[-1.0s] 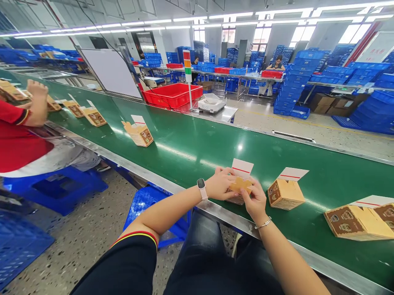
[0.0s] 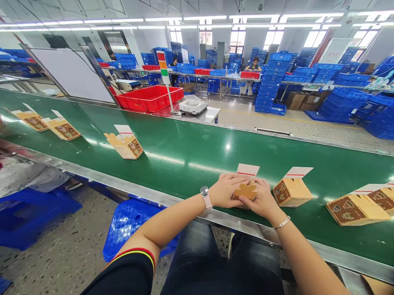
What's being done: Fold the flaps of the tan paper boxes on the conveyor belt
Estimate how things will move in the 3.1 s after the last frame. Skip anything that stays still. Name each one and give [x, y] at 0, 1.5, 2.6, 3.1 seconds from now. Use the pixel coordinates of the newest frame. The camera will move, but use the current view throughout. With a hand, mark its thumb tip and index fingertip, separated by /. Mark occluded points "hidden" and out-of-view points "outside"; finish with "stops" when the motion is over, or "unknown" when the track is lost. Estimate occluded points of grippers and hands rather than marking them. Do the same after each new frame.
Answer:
tan paper box: [245, 191] [359, 214] stops
tan paper box: [126, 145] [126, 145] [237, 192] [246, 196]
left hand: [243, 202]/[249, 183] [219, 179]/[217, 176] [233, 200]/[234, 190] [243, 193]/[243, 182]
right hand: [239, 196]/[238, 188] [264, 226]/[266, 214] [235, 205]/[232, 191] [247, 191]/[253, 183]

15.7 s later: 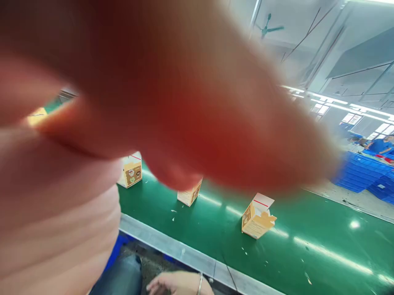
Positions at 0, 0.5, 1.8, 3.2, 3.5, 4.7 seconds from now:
tan paper box: [257, 220] [257, 220] [229, 202] [257, 215] stops
tan paper box: [190, 193] [190, 193] [190, 193] [226, 192] [228, 196] [266, 188]
tan paper box: [130, 172] [130, 172] [130, 172] [130, 172] [130, 172] [208, 200]

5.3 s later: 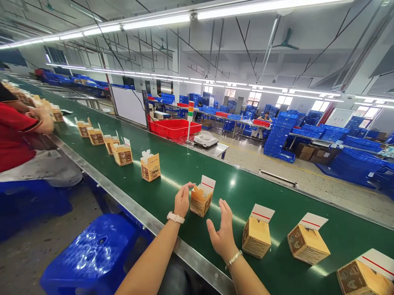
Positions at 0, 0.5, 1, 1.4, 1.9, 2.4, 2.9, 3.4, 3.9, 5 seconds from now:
tan paper box: [201, 199] [208, 204] [347, 277] stops
left hand: [188, 187]/[192, 186] [209, 196]/[207, 190] [214, 183]/[211, 182] [240, 202]/[240, 204] [247, 211]/[249, 217] [251, 209]/[251, 219] [240, 201]/[239, 212] [245, 203]/[242, 213] [246, 202]/[241, 213] [225, 191]/[226, 198]
right hand: [211, 221]/[217, 205] [216, 198]/[219, 197] [244, 196]/[242, 197] [276, 209]/[269, 230] [274, 207]/[267, 230] [276, 210]/[274, 232] [298, 218]/[291, 237] [291, 217]/[287, 238] [291, 217]/[288, 238] [320, 226]/[293, 197]

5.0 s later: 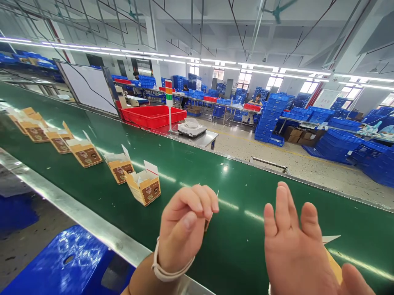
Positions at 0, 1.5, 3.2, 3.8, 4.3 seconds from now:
tan paper box: [208, 220] [241, 230] [268, 249] stops
tan paper box: [145, 186] [145, 186] [145, 186] [207, 236] [250, 271]
left hand: [205, 214]/[208, 221] [246, 221]/[244, 212] [221, 238]/[224, 230] unknown
right hand: [345, 253]/[301, 205] [251, 215]/[258, 213] [204, 244]/[215, 243] unknown

